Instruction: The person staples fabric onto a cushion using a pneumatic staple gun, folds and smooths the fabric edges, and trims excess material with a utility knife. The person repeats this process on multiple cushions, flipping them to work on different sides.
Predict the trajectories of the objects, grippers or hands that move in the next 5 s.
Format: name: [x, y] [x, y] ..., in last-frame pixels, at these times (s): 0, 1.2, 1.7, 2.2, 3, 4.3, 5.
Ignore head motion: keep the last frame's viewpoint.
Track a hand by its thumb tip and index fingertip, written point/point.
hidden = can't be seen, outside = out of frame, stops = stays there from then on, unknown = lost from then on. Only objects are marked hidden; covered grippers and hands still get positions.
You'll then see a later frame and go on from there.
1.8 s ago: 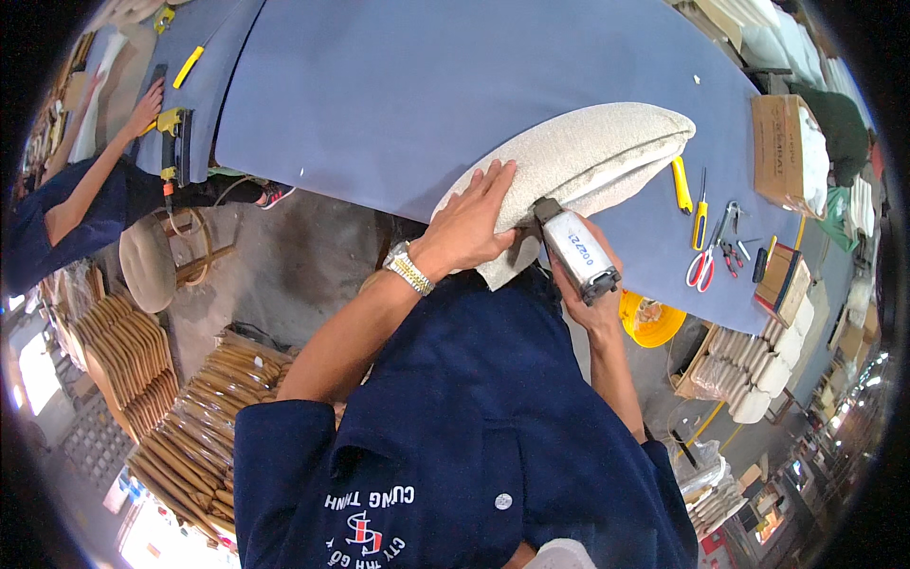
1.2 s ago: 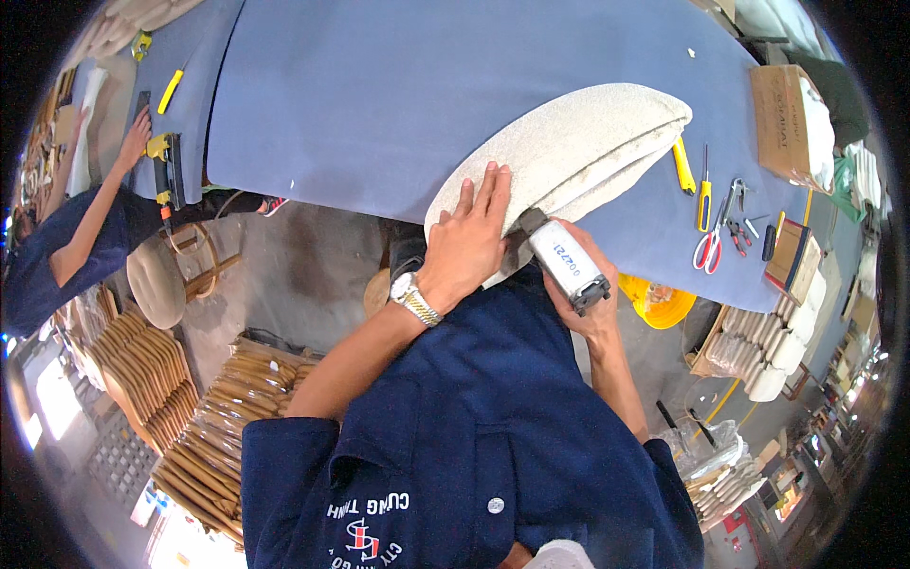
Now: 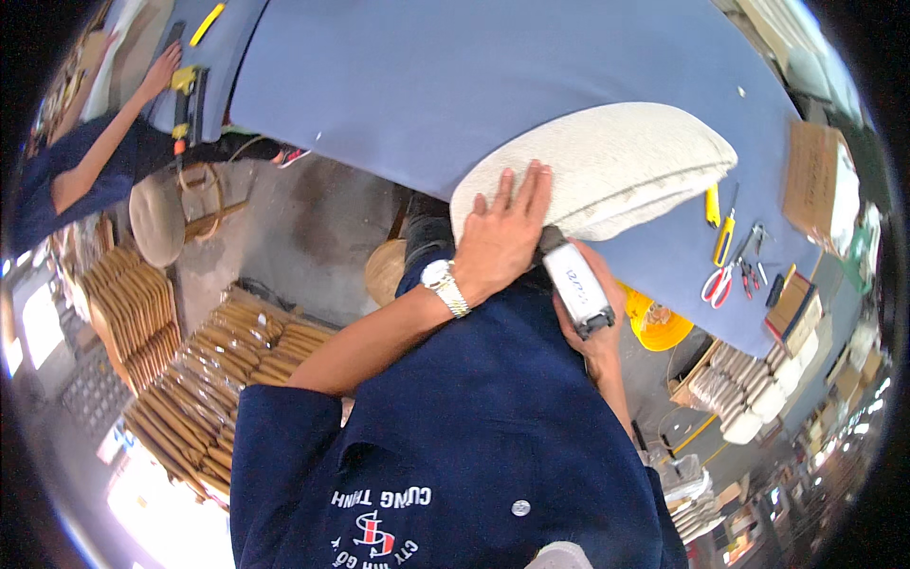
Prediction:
beige fabric-covered cushion: [594, 171] [598, 164] [597, 164] [593, 169] [589, 173] [579, 193] [505, 62]
silver pneumatic staple gun: [576, 283] [567, 265] [556, 268] [548, 278] [538, 282] [648, 280] [752, 280]
left hand: [524, 222]/[541, 165] [507, 227]/[507, 158] [508, 230]/[505, 162] [493, 225]/[506, 160] [492, 235]/[501, 169] [533, 253]/[500, 181] [383, 90]/[373, 85]
right hand: [558, 283]/[572, 241] [549, 271]/[567, 226] [539, 277]/[554, 228] [532, 283]/[546, 237] [523, 290]/[535, 242] [632, 290]/[652, 256] [742, 264]/[770, 249]

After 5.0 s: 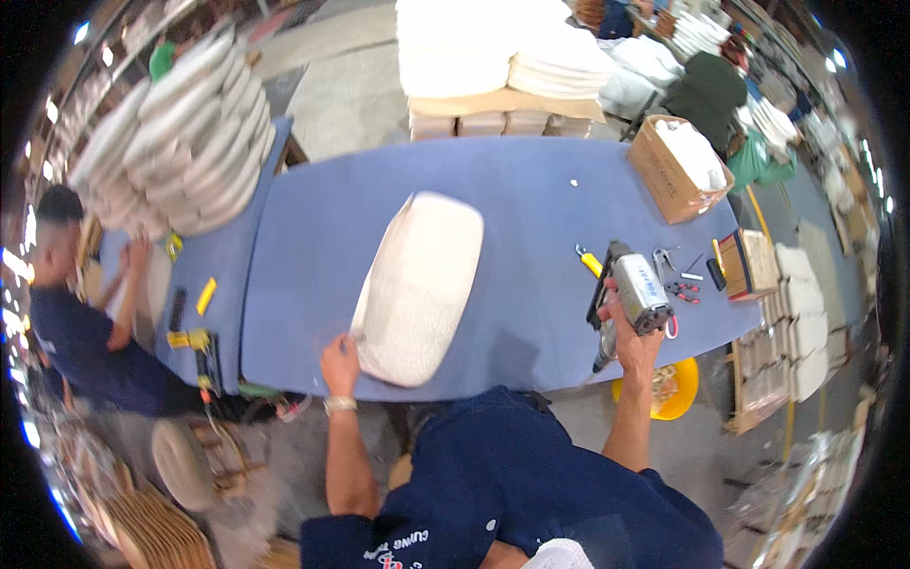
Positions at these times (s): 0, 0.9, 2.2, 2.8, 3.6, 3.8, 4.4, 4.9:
silver pneumatic staple gun: [630, 296] [585, 470] [574, 353] [617, 441] [512, 325] [555, 365] [598, 406] [599, 405]
yellow-handled screwdriver: [637, 292] [637, 292] [637, 292] [637, 292] [637, 292] [632, 291] [692, 458] [601, 475]
left hand: [351, 337]/[344, 336] [462, 355]/[464, 339] [502, 361]/[497, 369] [570, 417]/[562, 417] [530, 335]/[524, 311] [560, 388]/[556, 371] [599, 420]/[594, 407] [602, 422]/[603, 404]
right hand: [611, 296]/[626, 267] [585, 458]/[606, 456] [610, 329]/[604, 323] [641, 436]/[638, 434] [626, 298]/[634, 282] [628, 307]/[635, 297] [673, 464]/[682, 459] [593, 475]/[603, 473]

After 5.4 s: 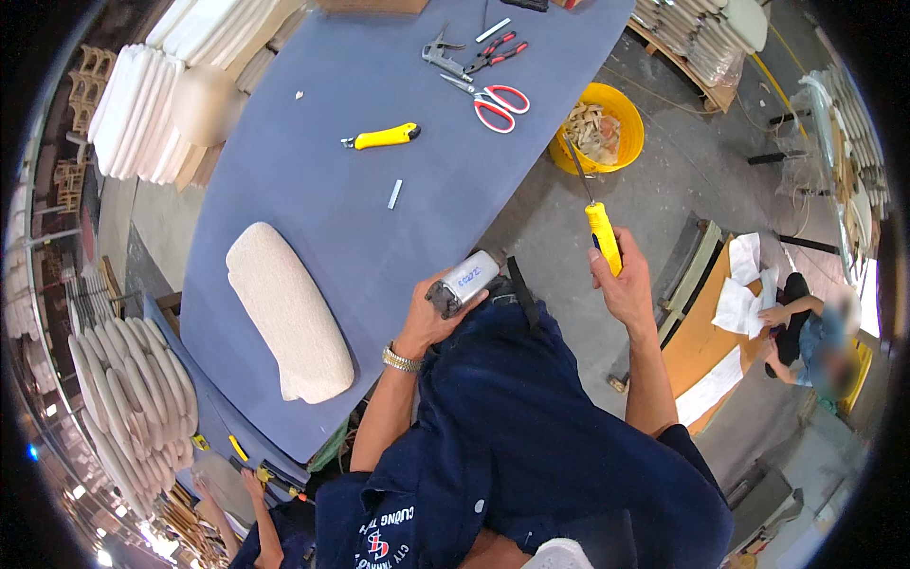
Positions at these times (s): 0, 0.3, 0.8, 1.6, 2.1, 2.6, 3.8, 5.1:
silver pneumatic staple gun: [472, 284] [450, 294] [314, 390] [309, 364] [309, 390] [321, 393] [314, 342] [359, 285]
yellow-handled screwdriver: [603, 236] [547, 200] [431, 143] stops
silver strip of staples: [395, 193] [395, 193] [395, 193] [426, 205] [318, 370] hidden hidden hidden
left hand: [486, 298]/[475, 278] [466, 305]/[454, 284] [325, 395]/[312, 365] [324, 351]/[303, 317] [315, 402]/[309, 345] [325, 397]/[324, 361] [301, 327]/[306, 293] [371, 264]/[371, 246]
right hand: [589, 251]/[597, 237] [540, 218]/[550, 196] [421, 189]/[399, 176] [430, 173]/[431, 179] [296, 352]/[293, 342] [320, 380]/[288, 369] [363, 297]/[343, 273] [383, 267]/[341, 227]

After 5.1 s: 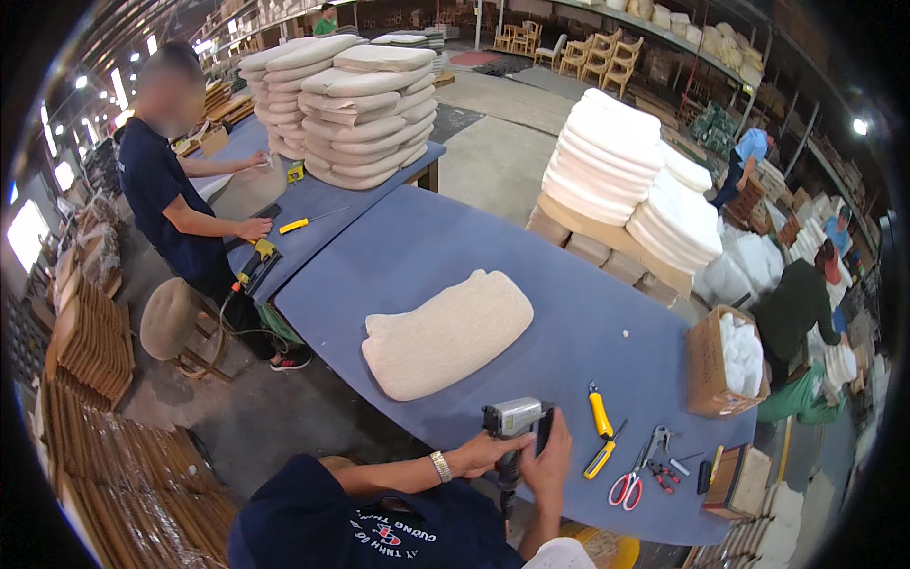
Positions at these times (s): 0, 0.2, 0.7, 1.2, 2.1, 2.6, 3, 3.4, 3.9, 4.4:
beige fabric-covered cushion: [448, 334] [448, 334] [448, 334] [446, 337] [449, 350] [445, 351] [443, 346] [453, 341] [456, 326] [472, 356]
silver pneumatic staple gun: [516, 431] [508, 419] [563, 415] [569, 428] stops
left hand: [528, 436]/[532, 428] [525, 421]/[526, 416] [433, 353]/[426, 341] [398, 336]/[398, 347] [369, 379]/[356, 367] [364, 368]/[368, 376] [367, 354]/[378, 365] [393, 358]/[406, 369] [409, 361]/[392, 302] [433, 391]/[439, 340]
right hand: [522, 442]/[556, 410] [498, 448]/[530, 416] [559, 427]/[573, 411] [501, 373]/[500, 382] [661, 449]/[643, 453] [730, 480]/[718, 478] [736, 422]/[735, 417] [514, 357]/[494, 360] [463, 355]/[462, 321] [592, 408]/[605, 397]

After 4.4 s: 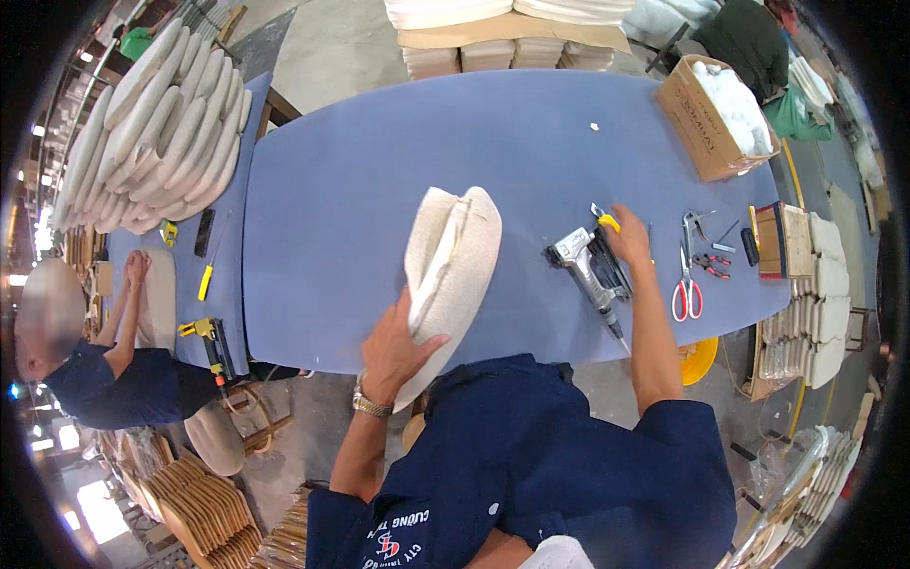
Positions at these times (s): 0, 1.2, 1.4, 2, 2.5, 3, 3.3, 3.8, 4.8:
beige fabric-covered cushion: [448, 284] [472, 251] [478, 246] stops
yellow and black utility knife: [609, 222] [551, 249] [569, 218] [500, 147] [475, 151] [483, 157] [486, 163] [498, 183] [482, 160]
left hand: [440, 337]/[403, 284] [481, 229]/[432, 184] [489, 221]/[447, 178] [434, 152]/[431, 170] [440, 150]/[439, 167] [443, 147]/[445, 165] [444, 149]/[445, 167] [437, 151]/[442, 169] [439, 156]/[443, 172]
right hand: [602, 225]/[608, 205] [553, 235]/[549, 216] [576, 206]/[562, 183] [478, 148]/[478, 129] [461, 152]/[457, 134] [469, 158]/[467, 140] [471, 163]/[469, 145] [480, 183]/[480, 164] [464, 159]/[465, 142]

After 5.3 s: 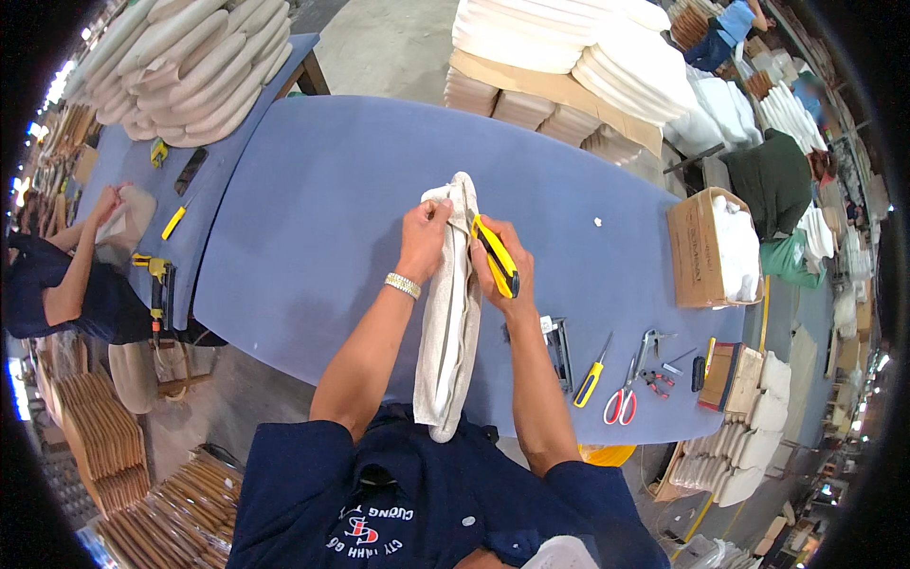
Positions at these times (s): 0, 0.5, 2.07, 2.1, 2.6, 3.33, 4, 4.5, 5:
beige fabric-covered cushion: [451, 306] [452, 306] [466, 319] [466, 319] [465, 313] [465, 317] [473, 314] [459, 308] [458, 306]
yellow and black utility knife: [496, 257] [499, 240] [538, 276] [537, 279] [521, 288] [516, 315] [526, 326] [519, 298] [516, 295]
left hand: [447, 200]/[451, 217] [451, 203]/[452, 217] [484, 233]/[470, 237] [482, 233]/[469, 239] [477, 227]/[465, 234] [478, 235]/[466, 244] [488, 230]/[481, 234] [470, 237]/[458, 246] [464, 240]/[456, 248]
right hand: [477, 242]/[485, 222] [483, 223]/[491, 204] [521, 244]/[525, 231] [518, 248]/[523, 234] [502, 259]/[510, 242] [503, 292]/[504, 273] [511, 304]/[517, 283] [500, 270]/[509, 250] [494, 269]/[499, 252]

